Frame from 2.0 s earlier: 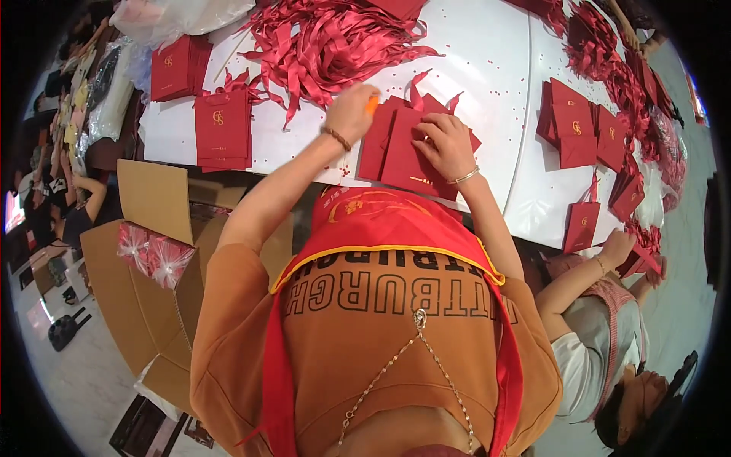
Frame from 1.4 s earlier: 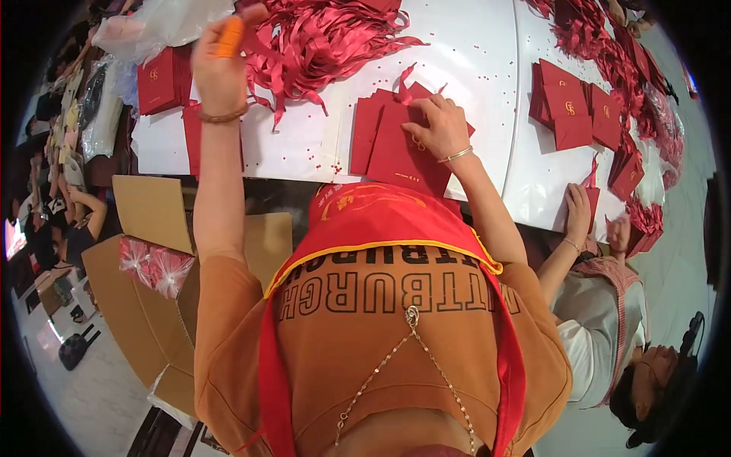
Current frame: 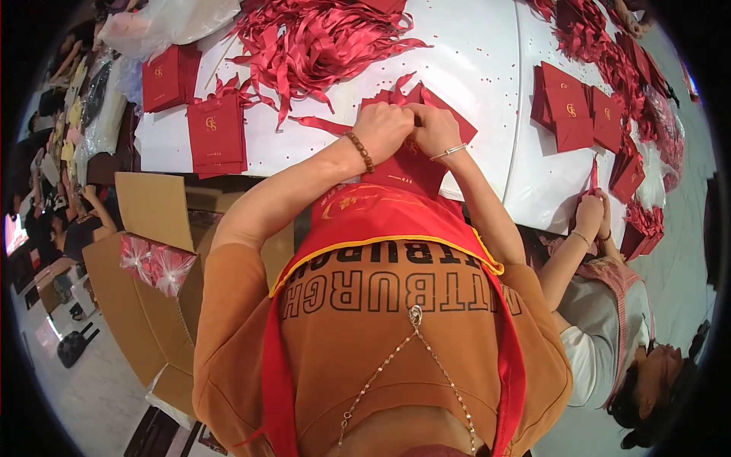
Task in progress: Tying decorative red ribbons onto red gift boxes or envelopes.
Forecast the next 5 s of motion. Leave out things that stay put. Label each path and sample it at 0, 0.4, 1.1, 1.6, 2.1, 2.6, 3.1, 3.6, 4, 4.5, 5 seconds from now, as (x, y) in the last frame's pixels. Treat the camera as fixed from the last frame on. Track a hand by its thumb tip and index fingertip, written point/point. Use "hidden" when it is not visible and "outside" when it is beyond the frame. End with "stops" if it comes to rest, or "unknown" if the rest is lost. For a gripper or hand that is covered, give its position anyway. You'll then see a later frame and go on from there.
red paper gift bag with gold logo: (405, 153) (404, 153) (404, 153) (400, 154) (395, 153) (403, 150) (404, 147) (389, 149) stops
red satin ribbon: (328, 126) (321, 122) (321, 124) (343, 130) (351, 132) (362, 125) (333, 107) (383, 104) (403, 101) (380, 98) (378, 97)
left hand: (399, 124)/(398, 119) (392, 119)/(390, 119) (400, 119)/(395, 110) (387, 118)/(379, 116) (390, 76)/(386, 76) (351, 141)/(357, 108) (261, 122)/(274, 100) (368, 111)/(371, 107) (391, 111)/(401, 100) (403, 126)/(405, 119) (399, 122)/(401, 115)
right hand: (405, 125)/(404, 113) (404, 126)/(402, 110) (407, 129)/(406, 115) (398, 132)/(402, 124) (395, 129)/(398, 118) (401, 122)/(407, 107) (400, 117)/(407, 106) (399, 122)/(401, 105) (417, 129)/(422, 114) (413, 127)/(418, 114) (412, 127)/(416, 112)

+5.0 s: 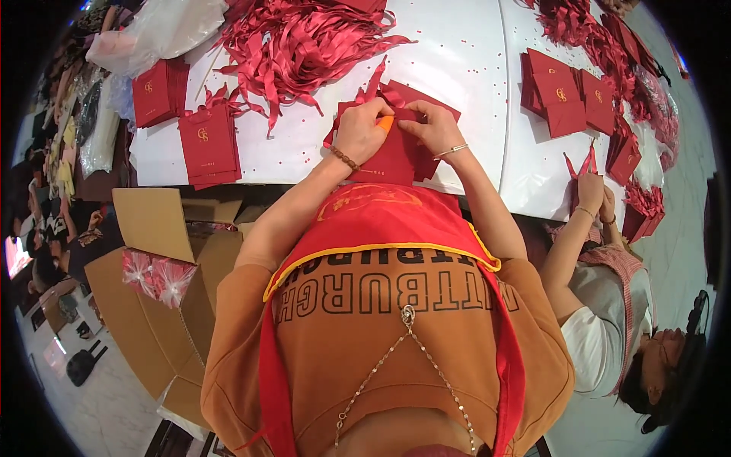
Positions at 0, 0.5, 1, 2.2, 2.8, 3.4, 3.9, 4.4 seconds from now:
red paper gift bag with gold logo: (383, 149) (382, 148) (383, 151) (367, 151) (365, 148) (362, 148) (349, 151) (350, 135)
red satin ribbon: (365, 97) (364, 97) (363, 97) (361, 144) (352, 152) (352, 150) (348, 77) (357, 89)
left hand: (388, 120)/(390, 113) (388, 118)/(387, 116) (389, 122)/(392, 111) (386, 115)/(381, 119) (361, 89)/(368, 81) (378, 91)/(380, 93) (353, 64)/(354, 68) (343, 103)/(327, 85)
right hand: (402, 124)/(405, 109) (403, 124)/(402, 107) (403, 125)/(399, 107) (395, 130)/(394, 119) (396, 129)/(396, 120) (389, 129)/(388, 117) (379, 146)/(374, 119) (377, 112)/(382, 95)

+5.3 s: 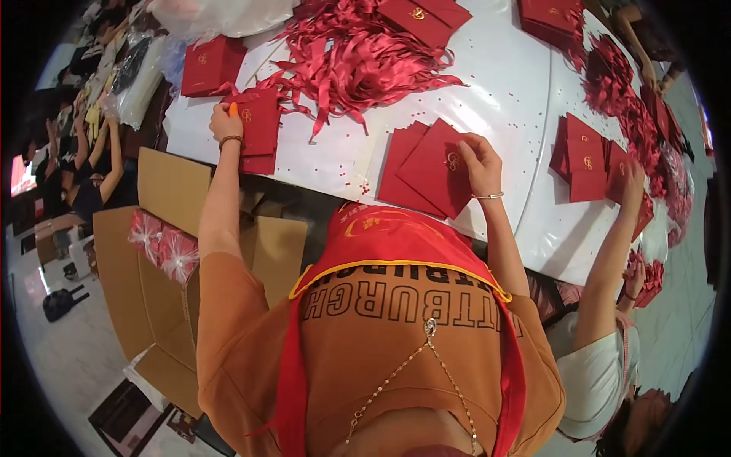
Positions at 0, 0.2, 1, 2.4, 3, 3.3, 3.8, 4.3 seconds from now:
red paper gift bag with gold logo: (440, 168) (443, 168) (426, 171) (426, 183) stops
red satin ribbon: (246, 91) (265, 86) (265, 86) (265, 86) hidden hidden hidden hidden
red satin ribbon: hidden hidden (361, 111) (363, 127) (364, 127) stops
left hand: (234, 103)/(228, 102) (242, 89)/(237, 87) (382, 101)/(381, 94) (408, 150)/(411, 144) (412, 146)/(410, 144) stops
right hand: (464, 145)/(464, 136) (467, 145)/(470, 135) (428, 156)/(438, 136) (424, 155)/(428, 140) stops

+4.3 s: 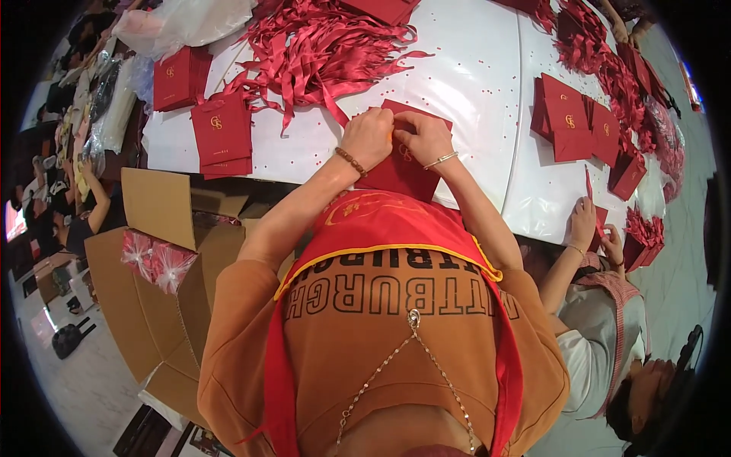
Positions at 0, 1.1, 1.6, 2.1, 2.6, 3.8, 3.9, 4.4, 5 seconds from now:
red paper gift bag with gold logo: (401, 161) (393, 164) (396, 163) (408, 153) (411, 148) (389, 155) (390, 155) (395, 160) (391, 161)
red satin ribbon: (336, 111) (367, 141) (370, 138) (381, 117) (367, 103) (382, 112) (384, 113) (392, 114) (341, 132)
left hand: (386, 129)/(385, 123) (384, 131)/(377, 130) (384, 100)/(381, 81) (345, 132)/(367, 106) (323, 103)/(330, 100) (374, 113)/(380, 104) (375, 114)/(379, 107) (387, 118)/(388, 113) (395, 130)/(398, 126)
right hand: (397, 132)/(396, 118) (391, 142)/(396, 133) (393, 139)/(395, 125) (411, 123)/(410, 110) (419, 116)/(416, 102) (387, 133)/(390, 117) (405, 134)/(409, 119) (422, 150)/(428, 135) (408, 137)/(413, 125)

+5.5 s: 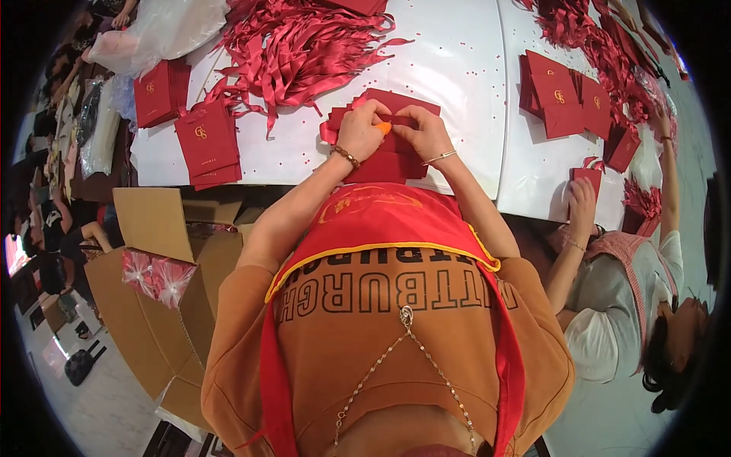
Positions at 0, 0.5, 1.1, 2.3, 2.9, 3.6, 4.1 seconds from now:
red paper gift bag with gold logo: (380, 154) (379, 157) (381, 158) (362, 155) (361, 154) (379, 138) (385, 137)
red satin ribbon: (329, 131) (331, 132) (334, 132) (349, 159) (342, 156) (391, 96) (380, 90)
left hand: (383, 125)/(386, 114) (388, 125)/(390, 115) (387, 125)/(389, 115) (375, 118)/(373, 120) (362, 83)/(364, 89) (381, 104)/(390, 97) (339, 96)/(354, 107)
right hand: (397, 129)/(398, 117) (399, 132)/(402, 121) (400, 137)/(401, 126) (388, 141)/(384, 134) (387, 147)/(384, 138) (412, 117)/(412, 109) (408, 115)/(413, 104)

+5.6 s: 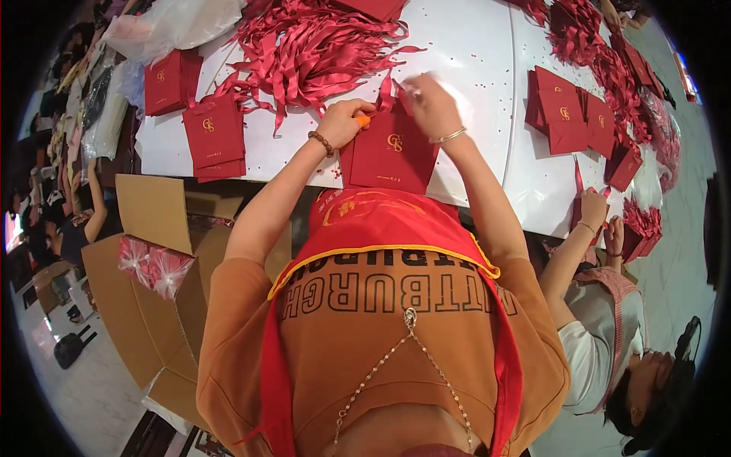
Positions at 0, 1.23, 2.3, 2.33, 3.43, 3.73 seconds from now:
red satin ribbon: (321, 105) (323, 113) (355, 138) (356, 139) (364, 121) (326, 121)
left hand: (365, 118)/(371, 110) (378, 122)/(380, 118) (369, 130)/(366, 121) (369, 131)/(367, 123) (331, 146)/(344, 104) (268, 138)/(269, 123)
right hand: (413, 91)/(418, 78) (388, 131)/(386, 112) (386, 141)/(389, 128) (385, 141)/(388, 128) (396, 125)/(396, 107) (393, 123)/(394, 106)

